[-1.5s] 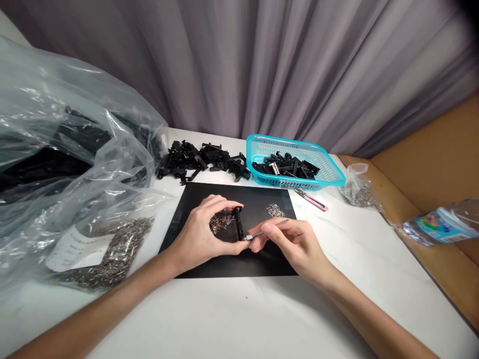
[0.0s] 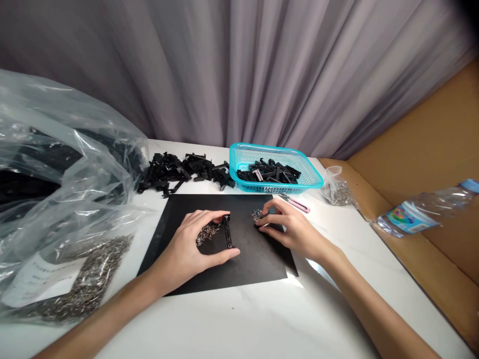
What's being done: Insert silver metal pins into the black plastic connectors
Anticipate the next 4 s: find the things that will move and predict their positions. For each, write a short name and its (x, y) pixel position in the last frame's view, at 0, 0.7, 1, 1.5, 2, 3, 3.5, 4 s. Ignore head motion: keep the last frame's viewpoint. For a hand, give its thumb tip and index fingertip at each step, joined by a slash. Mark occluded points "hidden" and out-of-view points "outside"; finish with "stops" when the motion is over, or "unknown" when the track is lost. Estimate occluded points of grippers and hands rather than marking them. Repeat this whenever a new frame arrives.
black plastic connector: (228, 231) (229, 234) (231, 237) (236, 248) (238, 251) (240, 254) stops
thin metal tool with white tip: hidden (272, 220) (270, 221) (261, 234) (261, 237) (262, 241) (254, 249) (255, 259)
left hand: (236, 249)/(229, 215) (237, 251)/(232, 217) (237, 257)/(233, 221) (237, 266)/(238, 227) (245, 270)/(240, 230) (247, 273)/(240, 231) (246, 272)/(241, 232) (243, 270)/(240, 234)
right hand: (263, 227)/(255, 226) (268, 219)/(264, 224) (263, 220)/(259, 222) (255, 231)/(243, 223) (256, 233)/(243, 237) (246, 234)/(243, 238) (248, 237)/(241, 239) (246, 244)/(237, 248)

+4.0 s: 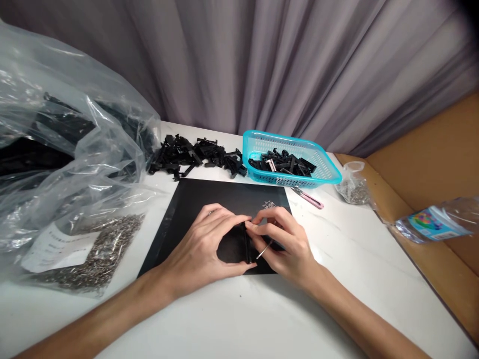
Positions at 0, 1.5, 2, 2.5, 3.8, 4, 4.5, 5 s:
black plastic connector: (247, 243) (246, 246) (246, 241) (246, 241) (245, 233) (245, 232) (273, 170) hidden
thin metal tool with white tip: (266, 248) hidden (265, 221) (263, 219) hidden hidden (290, 192) (227, 196)
left hand: (251, 258)/(250, 222) (245, 264)/(249, 225) (250, 262)/(249, 224) (252, 262)/(249, 222) (248, 252)/(250, 214) (247, 248)/(249, 212) (235, 224)/(233, 184) (214, 203)/(215, 197)
right hand: (256, 233)/(247, 236) (264, 210)/(250, 213) (266, 213)/(261, 222) (263, 216)/(257, 222) (265, 217)/(255, 226) (252, 226)/(249, 238) (270, 180)/(277, 194) (234, 184)/(232, 181)

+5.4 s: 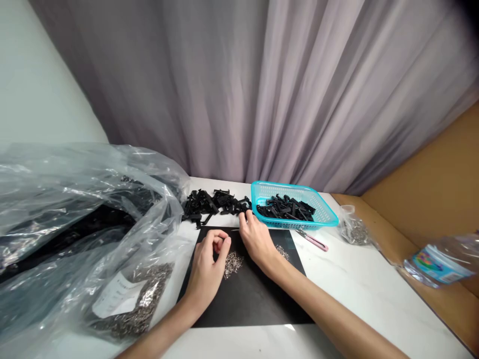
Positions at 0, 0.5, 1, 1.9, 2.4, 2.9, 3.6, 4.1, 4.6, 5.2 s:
black plastic connector: (245, 208) (248, 250) (240, 238) (240, 244) (248, 257) (255, 265) (258, 268) (259, 269) stops
thin metal tool with white tip: hidden hidden hidden (265, 262) (279, 267) (278, 276) (278, 282) stops
left hand: (227, 239)/(227, 240) (244, 241)/(246, 238) (237, 238)/(241, 225) (249, 257)/(241, 228) (255, 273)/(253, 240) (258, 279)/(259, 248) (258, 281)/(263, 253) (258, 281)/(264, 254) (260, 281)/(265, 254) (263, 284)/(267, 256)
right hand: (247, 225)/(240, 222) (254, 252)/(255, 245) (254, 267)/(242, 253) (256, 262)/(252, 264) (270, 268)/(267, 265) (268, 278)/(267, 275) (267, 289)/(263, 294) (265, 288)/(263, 293) (266, 286)/(267, 291) (263, 292)/(268, 285)

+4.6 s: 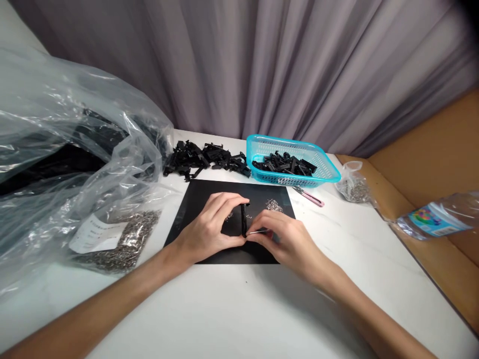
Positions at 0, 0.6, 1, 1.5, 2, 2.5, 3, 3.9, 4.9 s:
black plastic connector: (244, 219) (244, 221) (245, 224) (242, 214) (242, 214) (240, 216) (241, 217) (238, 209) (239, 210)
thin metal tool with white tip: (258, 232) (259, 230) (268, 226) (280, 220) (264, 223) (262, 228) (292, 202) hidden (281, 219)
left hand: (245, 230)/(250, 204) (246, 232)/(251, 205) (250, 236)/(256, 208) (250, 232)/(249, 197) (251, 233)/(249, 199) (244, 231)/(245, 199) (249, 237)/(246, 201) (250, 226)/(240, 194) (250, 228)/(241, 195)
right hand: (249, 234)/(249, 239) (244, 238)/(251, 233) (243, 239)/(250, 240) (280, 208)/(262, 223) (260, 225)/(254, 226) (256, 231)/(248, 232) (286, 201)/(278, 213) (275, 209)/(267, 201) (271, 220)/(262, 204)

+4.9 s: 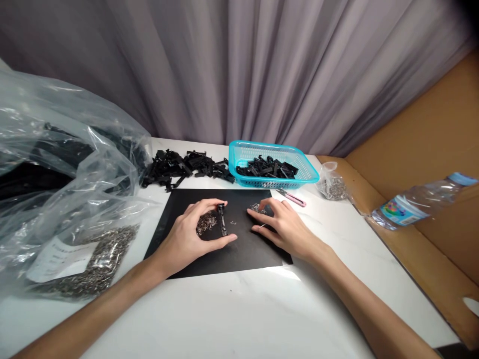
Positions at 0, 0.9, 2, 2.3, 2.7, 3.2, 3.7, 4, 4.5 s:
black plastic connector: (222, 220) (235, 235) (238, 242) stops
thin metal tool with white tip: (266, 225) (268, 223) (253, 222) (249, 228) (245, 229) (245, 227) (244, 231) stops
left hand: (234, 238)/(224, 205) (243, 257)/(241, 219) (248, 268)/(237, 231) (249, 269)/(236, 230) (249, 268)/(236, 232) (249, 268)/(237, 230) stops
right hand: (256, 227)/(247, 212) (260, 217)/(251, 213) (241, 224)/(242, 224) (238, 228)/(239, 229) (241, 229)/(242, 231) (242, 229)/(242, 230) (246, 232)/(241, 234) (247, 231)/(238, 234) (245, 231)/(233, 234)

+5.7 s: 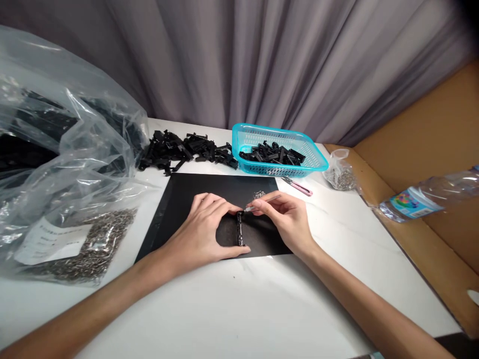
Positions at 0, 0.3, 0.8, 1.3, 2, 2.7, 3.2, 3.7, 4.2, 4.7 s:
black plastic connector: (240, 228) (240, 229) (241, 231) (240, 229) (223, 212) (227, 217) (227, 221) (227, 223) (229, 193) (230, 150)
thin metal tool with white tip: (260, 204) (256, 208) (257, 209) (269, 199) (250, 221) (256, 215) (252, 216) (252, 217) (249, 218) (246, 219)
left hand: (249, 251)/(241, 216) (250, 251)/(241, 216) (250, 252)/(244, 217) (249, 252)/(244, 215) (234, 233)/(226, 198) (236, 240)/(232, 201) (227, 226)/(240, 205) (226, 225)/(240, 206) (238, 208)/(231, 178) (232, 161)/(231, 138)
right hand: (255, 203)/(255, 206) (251, 206)/(251, 209) (250, 208)/(251, 213) (264, 194)/(260, 205) (246, 223)/(235, 208) (254, 213)/(251, 217) (250, 217)/(242, 217) (254, 215)/(241, 212) (249, 216)/(243, 222) (249, 215)/(243, 222)

